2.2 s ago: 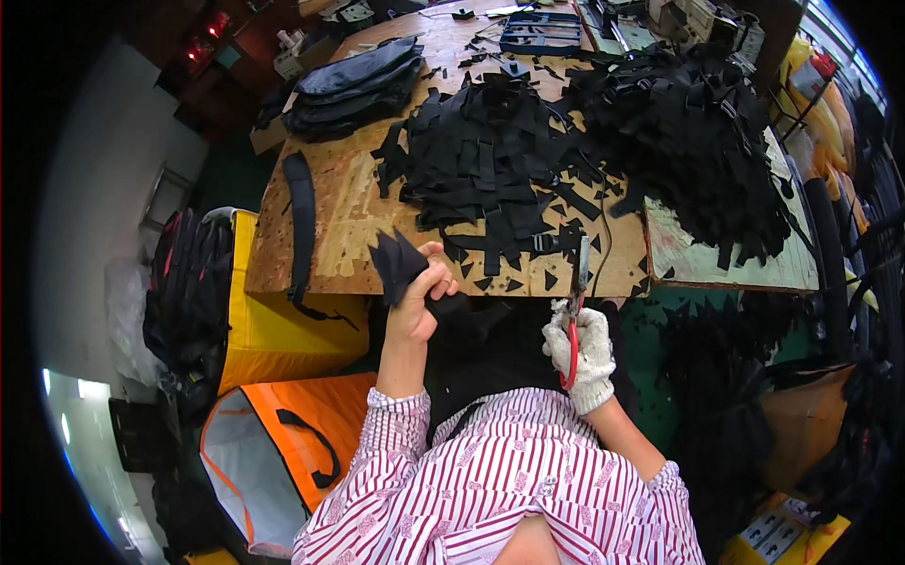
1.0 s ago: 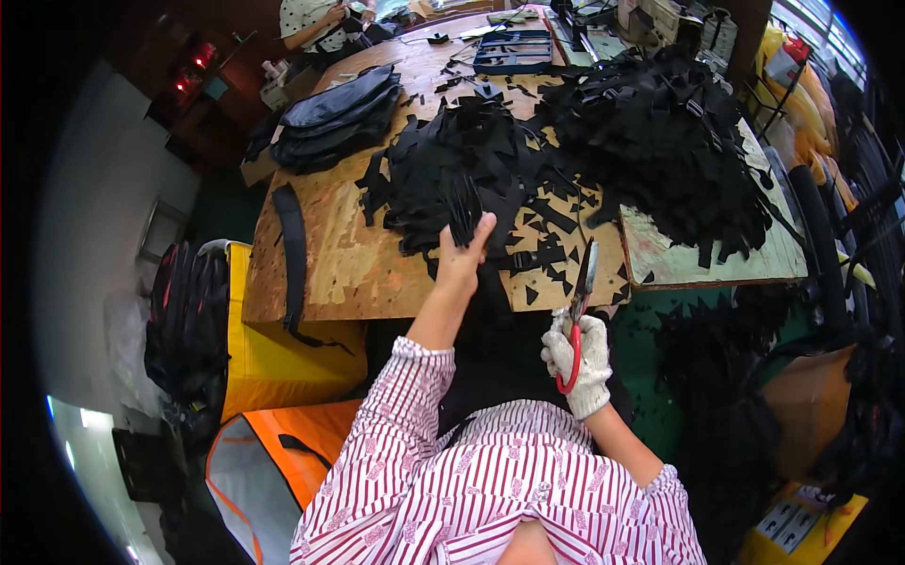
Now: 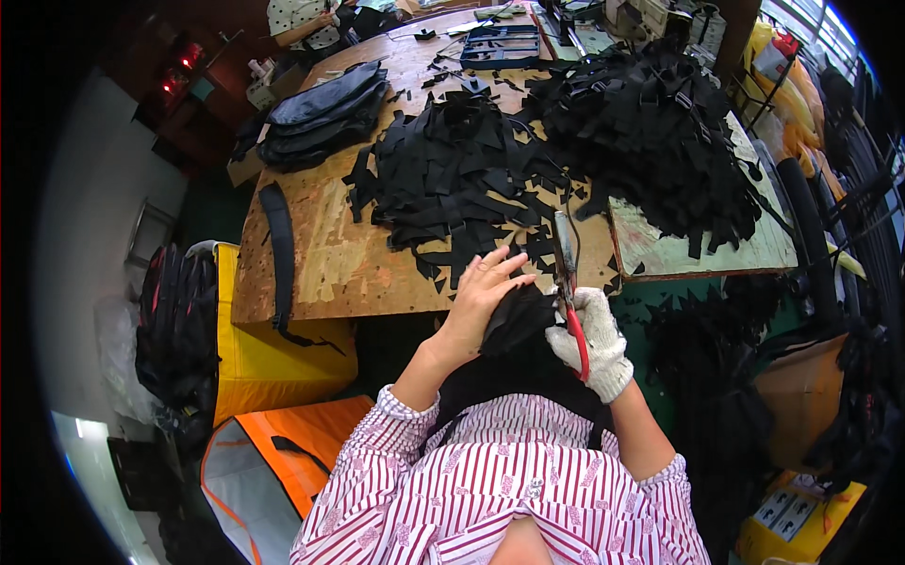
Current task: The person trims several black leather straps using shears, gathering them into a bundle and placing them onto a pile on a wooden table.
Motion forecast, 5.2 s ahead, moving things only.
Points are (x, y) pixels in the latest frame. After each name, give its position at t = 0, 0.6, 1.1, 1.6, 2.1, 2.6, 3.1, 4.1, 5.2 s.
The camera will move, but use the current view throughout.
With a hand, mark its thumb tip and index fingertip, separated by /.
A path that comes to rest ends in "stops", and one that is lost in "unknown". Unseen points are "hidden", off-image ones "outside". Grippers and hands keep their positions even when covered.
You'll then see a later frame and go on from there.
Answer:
red-handled shears: (568, 294) (574, 282) (544, 315) (543, 306) (542, 305) (568, 294) (570, 304) stops
bundle of black straps: (512, 322) (496, 320) (441, 279) (463, 288) (469, 301) (481, 328) (474, 327) (352, 250) (420, 213)
black strap with triangular end: hidden hidden (493, 268) (513, 282) (518, 294) (523, 310) hidden hidden hidden
left hand: (518, 301)/(532, 270) (511, 305)/(518, 294) (478, 267)/(478, 263) (503, 286)/(499, 286) (508, 295)/(502, 302) (484, 319)/(494, 299) (502, 318)/(503, 300) (378, 237)/(386, 231) (418, 223)/(412, 198)
right hand: (551, 325)/(571, 298) (551, 323)/(572, 291) (534, 359)/(562, 313) (531, 350)/(562, 314) (535, 347)/(556, 319) (546, 331)/(568, 314) (539, 341)/(556, 321) (547, 338)/(566, 321) (558, 336)/(573, 323)

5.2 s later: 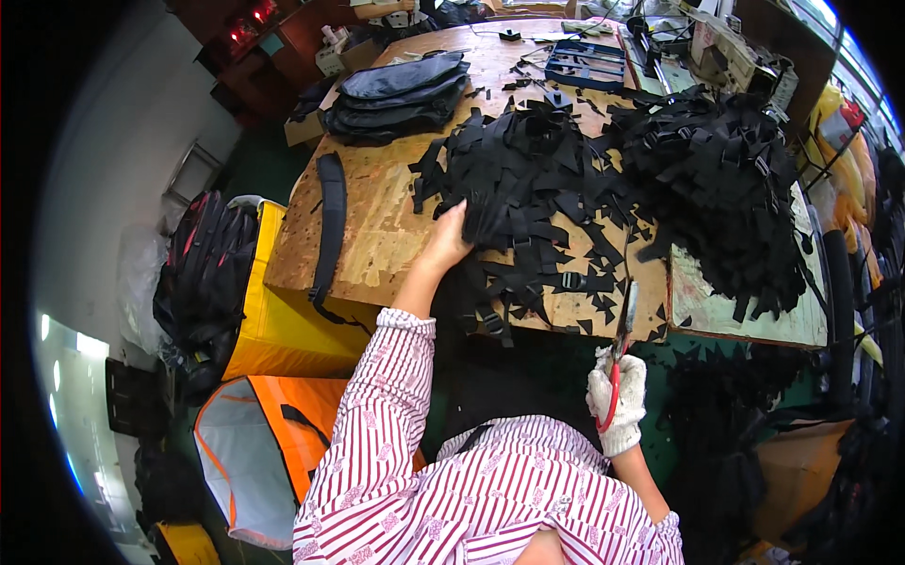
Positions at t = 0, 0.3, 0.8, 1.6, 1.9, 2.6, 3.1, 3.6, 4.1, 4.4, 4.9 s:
red-handled shears: (619, 346) (615, 346) (618, 346) (575, 245) (626, 253) (595, 278) (568, 310) (556, 318) stops
bundle of black straps: (485, 219) (501, 231) (478, 216) (480, 241) (433, 265) (495, 303) (469, 279) (480, 287) (474, 286) (478, 289) (486, 301)
black strap with triangular end: hidden hidden hidden (535, 259) (572, 265) (544, 307) (520, 278) (525, 286) (521, 283) (524, 283) (526, 296)
left hand: (481, 228)/(479, 202) (487, 230)/(494, 209) (478, 227)/(474, 205) (487, 247)/(483, 215) (457, 254)/(465, 251) (525, 298)/(549, 279) (496, 276)/(504, 264) (508, 285)/(514, 272) (511, 279)/(512, 274) (511, 285)/(512, 280) (515, 297)/(515, 290)
right hand: (596, 369)/(612, 360) (591, 368)/(608, 360) (585, 371)/(606, 361) (544, 268)/(568, 259) (598, 260)/(595, 257) (567, 294)/(562, 284) (549, 348)/(573, 323) (546, 351)/(573, 321) (545, 351)/(567, 328) stops

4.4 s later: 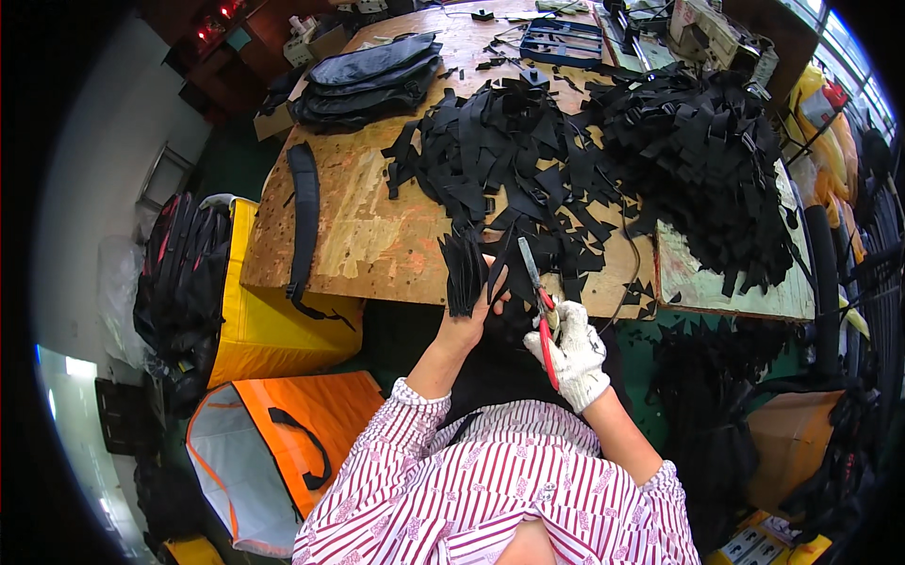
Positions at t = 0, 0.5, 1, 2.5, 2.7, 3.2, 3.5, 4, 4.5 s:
red-handled shears: (542, 299) (543, 297) (566, 282) (587, 310) (590, 306) (578, 308) (547, 295) stops
bundle of black straps: (462, 274) (471, 286) (463, 272) (467, 215) (468, 212) (421, 190) (405, 215) (456, 253) (464, 261)
left hand: (497, 268)/(498, 263) (501, 281)/(501, 273) (502, 273)/(500, 258) (463, 188)/(478, 177) (461, 188)/(473, 180) (435, 185)/(436, 168) (449, 209)/(447, 206) (503, 247)/(499, 250) (499, 255)/(495, 251)
right hand: (534, 335)/(559, 309) (534, 329)/(556, 310) (542, 316)/(563, 304) (573, 333)/(586, 325) (569, 332)/(586, 327) (559, 335)/(577, 326) (530, 335)/(561, 300) (534, 320)/(564, 284) (531, 327)/(560, 296)

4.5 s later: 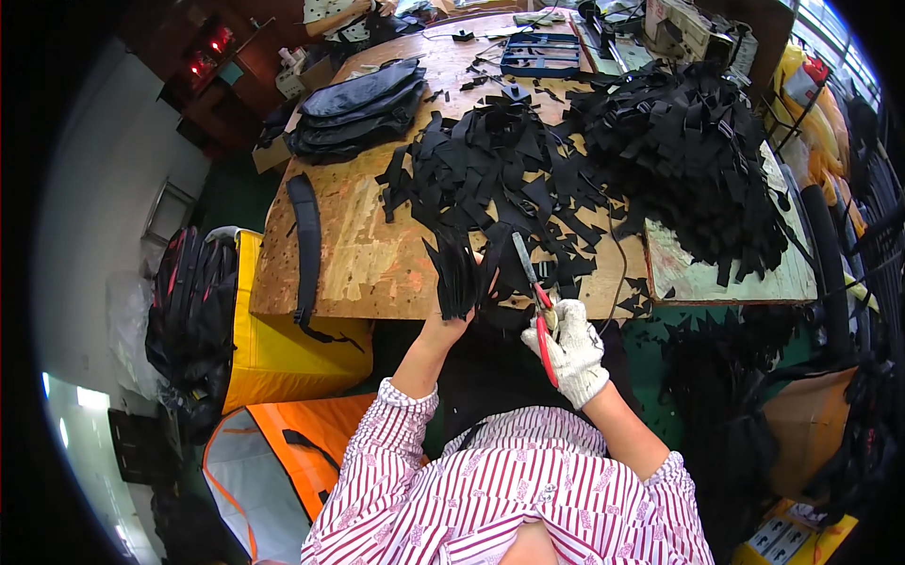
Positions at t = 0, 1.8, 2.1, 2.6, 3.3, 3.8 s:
red-handled shears: (539, 297) (579, 309) (582, 309) (568, 305) (534, 296) (540, 298)
bundle of black straps: (455, 277) (508, 205) (511, 208) (438, 217) (459, 285) (471, 293)
left hand: (488, 268)/(485, 264) (509, 221)/(495, 208) (504, 214)/(488, 204) (467, 226)/(459, 224) (494, 280)/(490, 274) (501, 286)/(497, 286)
right hand: (526, 335)/(552, 302) (561, 334)/(577, 325) (568, 330)/(580, 325) (549, 334)/(568, 323) (525, 331)/(553, 298) (525, 333)/(551, 310)

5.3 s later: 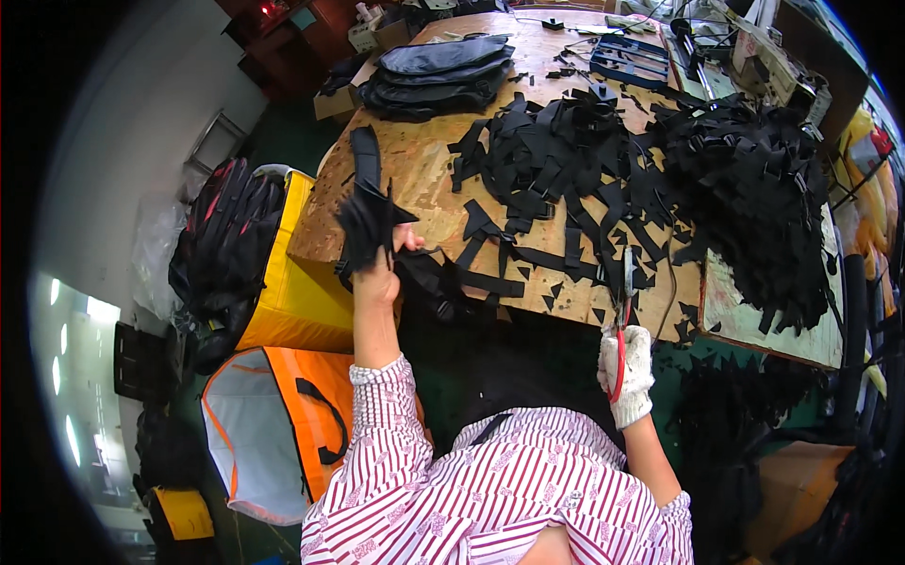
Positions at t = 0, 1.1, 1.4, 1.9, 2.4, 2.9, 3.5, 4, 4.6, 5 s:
red-handled shears: (624, 314) (610, 317) (608, 317) (609, 317) (603, 266) (627, 270) (567, 272) (575, 286) (576, 286) (567, 289)
bundle of black straps: (369, 226) (492, 217) (489, 217) (479, 225) (459, 235) (475, 252) (493, 248) (491, 240) (512, 283) (516, 289)
left hand: (408, 226)/(405, 220) (491, 219)/(481, 208) (483, 223)/(477, 209) (467, 239)/(472, 222) (494, 249)/(488, 232) (517, 267)/(506, 254) (532, 253)/(531, 252) (532, 234)/(525, 248) (540, 287)/(543, 272) (544, 300)/(544, 285)
right hand: (603, 339)/(617, 335) (593, 344)/(608, 336) (588, 344)/(607, 340) (581, 348)/(605, 332) (571, 307)/(604, 282) (578, 314)/(607, 285) (549, 325)/(577, 284) (551, 335)/(577, 300) stops

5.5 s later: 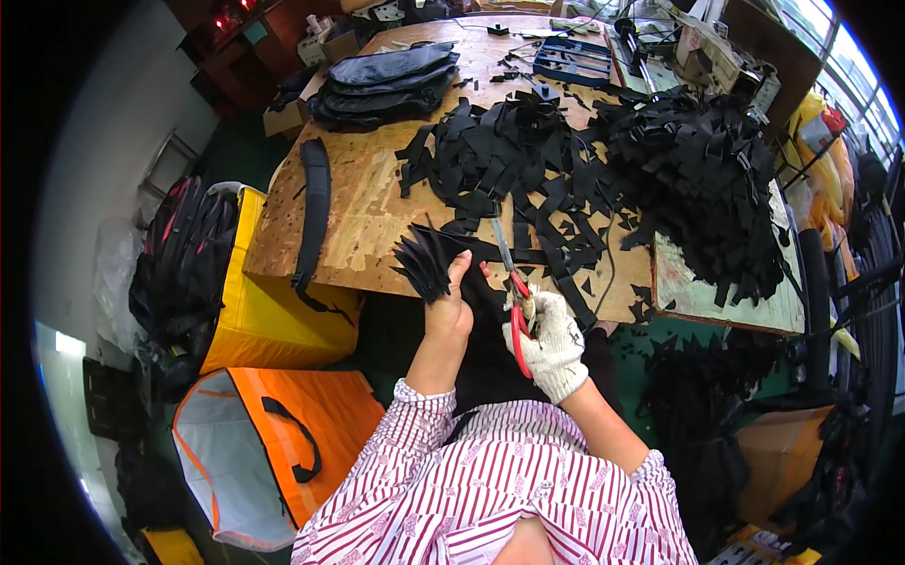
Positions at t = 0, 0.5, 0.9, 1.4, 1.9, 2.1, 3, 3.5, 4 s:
red-handled shears: (515, 285) (525, 299) (532, 302) (550, 299) (527, 314) (523, 317) (530, 314) stops
bundle of black straps: (431, 263) (384, 242) (369, 233) (366, 239) (416, 278) (419, 281) (450, 297) stops
left hand: (470, 253)/(461, 247) (412, 218)/(409, 218) (391, 210)/(393, 212) (389, 225)/(396, 224) (455, 277)/(451, 266) (461, 283)/(458, 275) (484, 307)/(486, 299) (480, 304)/(479, 301) (478, 306)/(477, 309)
right hand: (508, 319)/(527, 294) (517, 341)/(538, 314) (527, 340)/(543, 316) (537, 339)/(554, 320) (521, 356)/(543, 328) (518, 361)/(540, 325) (527, 353)/(547, 329) (529, 358)/(541, 336) (527, 357)/(542, 341)

